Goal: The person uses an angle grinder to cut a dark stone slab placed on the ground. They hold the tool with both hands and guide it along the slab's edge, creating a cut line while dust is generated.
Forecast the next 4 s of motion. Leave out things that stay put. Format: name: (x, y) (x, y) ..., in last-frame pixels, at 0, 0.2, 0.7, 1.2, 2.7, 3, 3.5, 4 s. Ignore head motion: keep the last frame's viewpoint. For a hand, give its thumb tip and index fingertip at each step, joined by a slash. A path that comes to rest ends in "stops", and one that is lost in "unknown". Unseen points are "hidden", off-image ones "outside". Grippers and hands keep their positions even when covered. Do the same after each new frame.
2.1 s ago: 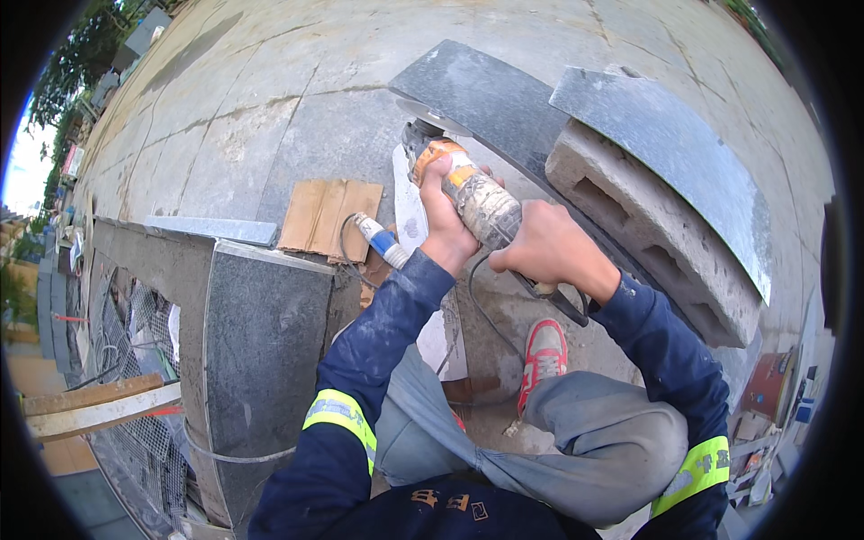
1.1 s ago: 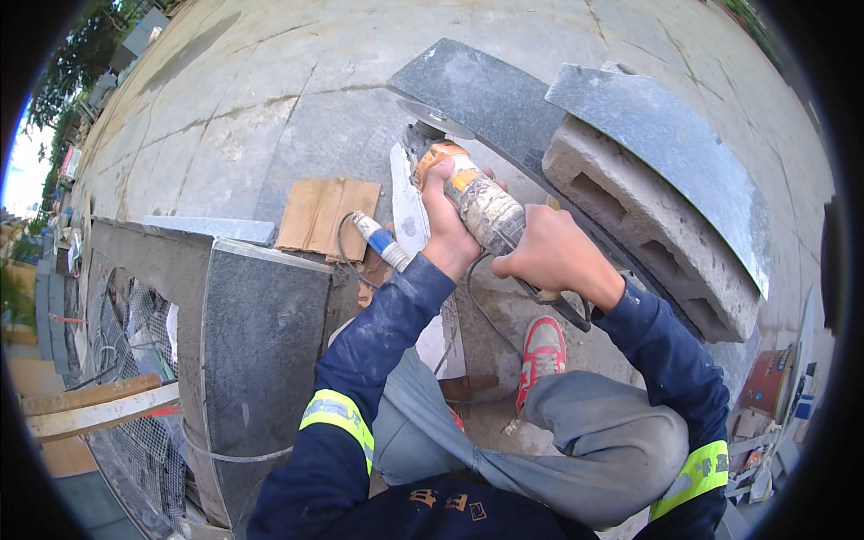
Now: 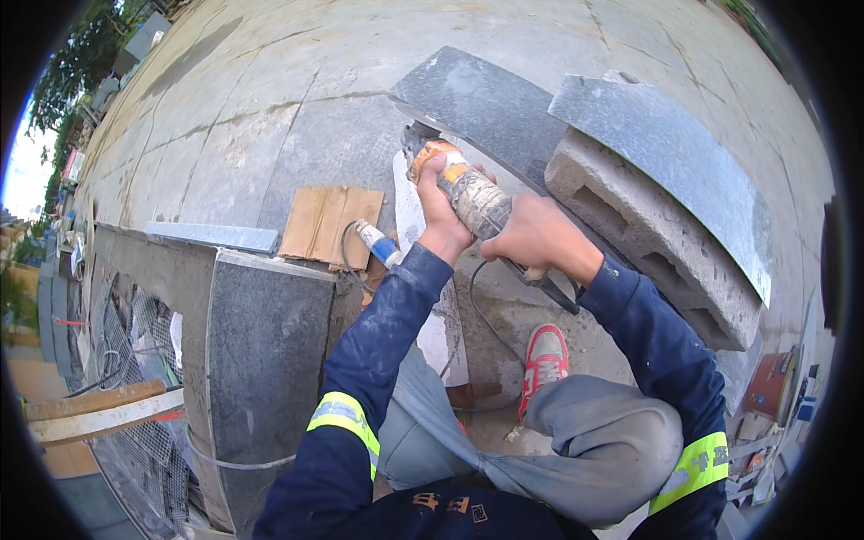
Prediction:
orange and grey angle grinder: (464, 186) (465, 189) (478, 207) (479, 209) (492, 221) (493, 221) (470, 193) (475, 203)
left hand: (438, 154)/(465, 160) (440, 157)/(467, 163) (449, 172)/(478, 177) (449, 174)/(480, 177) (462, 187)/(492, 190) (462, 185)/(492, 189) (443, 161)/(475, 170) (450, 170)/(479, 176)
right hand: (491, 254)/(519, 241) (493, 257)/(520, 242) (504, 280)/(537, 261) (508, 281)/(541, 263) (522, 295)/(552, 271) (522, 292)/(552, 272) (500, 262)/(530, 245) (505, 274)/(536, 258)

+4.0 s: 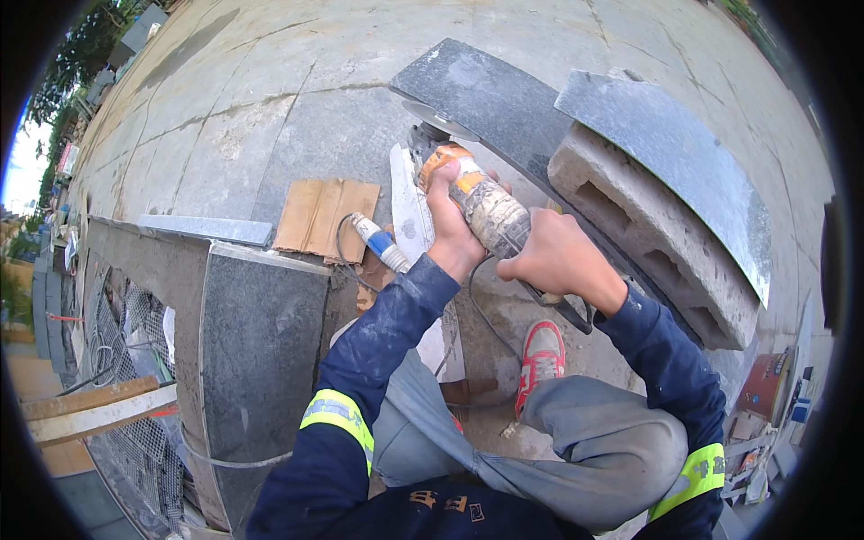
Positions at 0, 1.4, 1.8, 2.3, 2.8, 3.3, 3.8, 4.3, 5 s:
orange and grey angle grinder: (477, 197) (471, 184) (480, 198) (497, 218) (478, 196) (472, 191) (491, 215) (490, 215) (472, 188)
left hand: (452, 163)/(481, 169) (445, 152)/(476, 161) (454, 165)/(483, 170) (466, 184)/(498, 189) (451, 165)/(484, 173) (445, 157)/(481, 169) (462, 179)/(496, 189) (463, 179)/(495, 189) (445, 156)/(472, 162)
right hand: (506, 269)/(538, 253) (499, 253)/(528, 239) (512, 273)/(542, 254) unknown

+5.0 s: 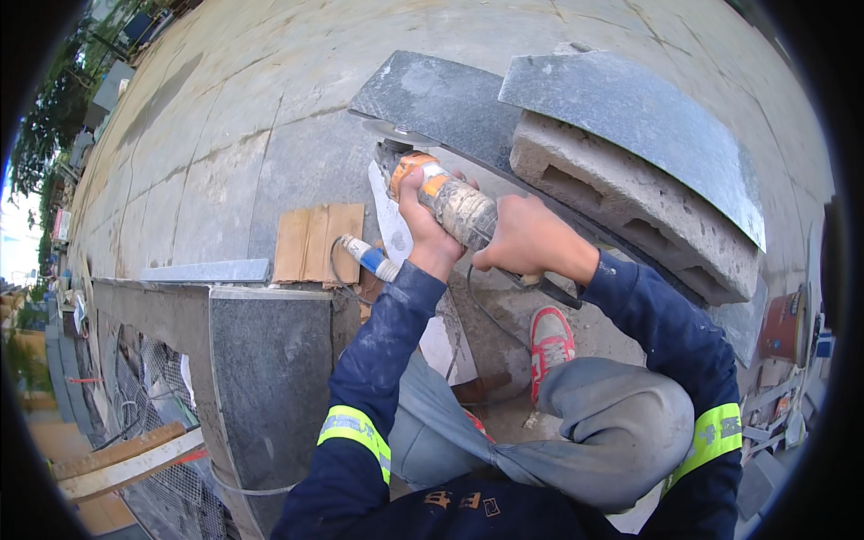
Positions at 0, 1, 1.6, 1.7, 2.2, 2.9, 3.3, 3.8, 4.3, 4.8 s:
orange and grey angle grinder: (445, 196) (458, 208) (453, 206) (456, 208) (480, 226) (458, 202) (457, 201) (477, 223) (474, 219) (456, 199)
left hand: (415, 170)/(443, 169) (425, 180)/(459, 183) (421, 178)/(455, 181) (423, 179)/(455, 181) (446, 197)/(477, 198) (424, 175)/(454, 176) (425, 173)/(455, 175) (444, 195)/(470, 191) (439, 189)/(471, 192) (425, 172)/(455, 174)
right hand: (483, 262)/(512, 238) (500, 276)/(527, 247) (492, 273)/(520, 246) (495, 275)/(523, 248) (521, 296)/(547, 266) (494, 269)/(524, 245) (492, 268)/(522, 244) (517, 292)/(544, 260) (513, 286)/(542, 258) (490, 263)/(520, 240)

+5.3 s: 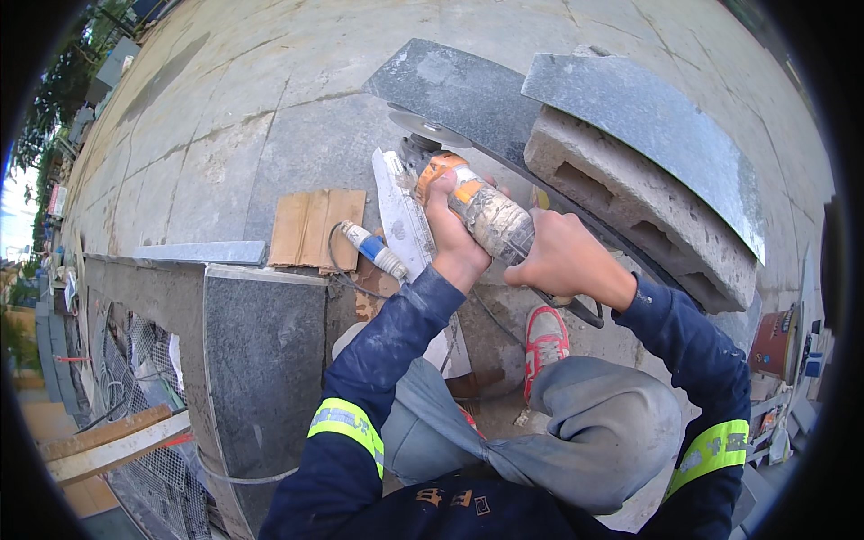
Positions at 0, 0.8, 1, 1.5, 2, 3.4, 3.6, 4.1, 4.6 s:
orange and grey angle grinder: (477, 204) (470, 195) (465, 186) (476, 199) (500, 224) (483, 207) (495, 219) (492, 214) (471, 191)
left hand: (445, 173)/(474, 178) (438, 165)/(466, 169) (436, 159)/(464, 163) (443, 170)/(474, 174) (463, 191)/(499, 196) (448, 176)/(481, 181) (458, 186)/(494, 192) (457, 181)/(491, 187) (439, 161)/(470, 166)
right hand: (513, 274)/(543, 249) (505, 263)/(535, 241) (502, 255)/(528, 232) (511, 270)/(541, 245) (536, 297)/(562, 266) (520, 278)/(548, 250) (531, 292)/(558, 260) (531, 285)/(555, 256) (505, 257)/(534, 236)

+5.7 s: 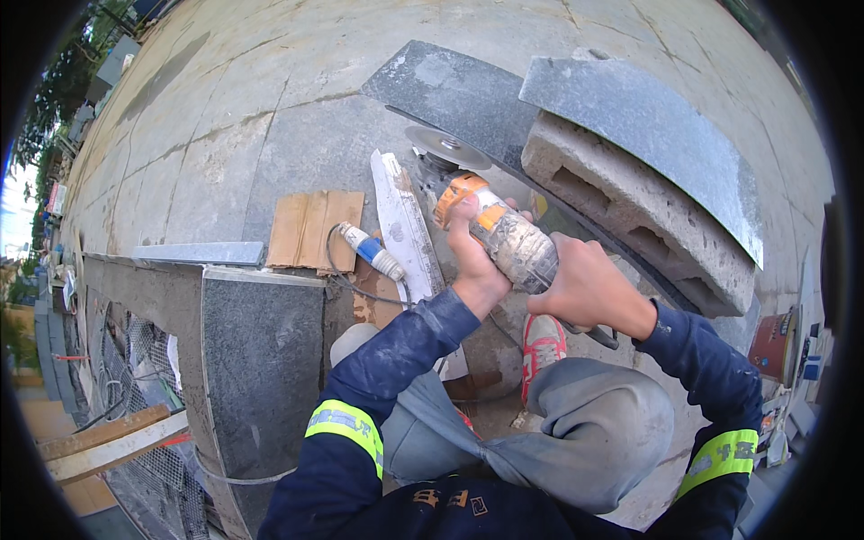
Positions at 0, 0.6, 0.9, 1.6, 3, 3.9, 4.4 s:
orange and grey angle grinder: (502, 229) (471, 196) (480, 206) (502, 229) (506, 235) (473, 199) (492, 218)
left hand: (465, 196)/(500, 201) (441, 164)/(466, 169) (447, 175)/(475, 179) (465, 195)/(496, 200) (474, 202)/(507, 206) (442, 167)/(470, 172) (457, 186)/(490, 191)
right hand: (538, 301)/(560, 269) (502, 262)/(534, 240) (516, 276)/(541, 250) (533, 303)/(561, 272) (540, 310)/(567, 276) (505, 267)/(539, 247) (526, 293)/(555, 263)

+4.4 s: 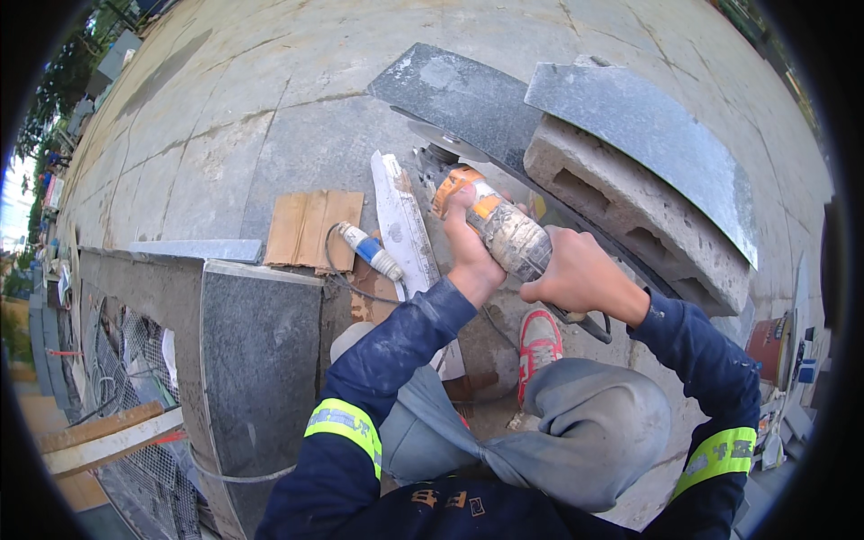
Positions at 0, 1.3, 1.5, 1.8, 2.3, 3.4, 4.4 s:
orange and grey angle grinder: (495, 219) (484, 204) (490, 213) (506, 231) (504, 227) (385, 192) (384, 193)
left hand: (462, 187)/(494, 193) (453, 171)/(479, 176) (458, 182)/(488, 187) (474, 199)/(504, 203) (474, 191)/(508, 200) (354, 155)/(368, 156) (335, 174)/(356, 183)
right hand: (528, 292)/(556, 264) (515, 271)/(543, 251) (522, 284)/(550, 259) (536, 304)/(565, 275) (536, 296)/(560, 263) (417, 238)/(429, 229) (400, 80)/(402, 67)

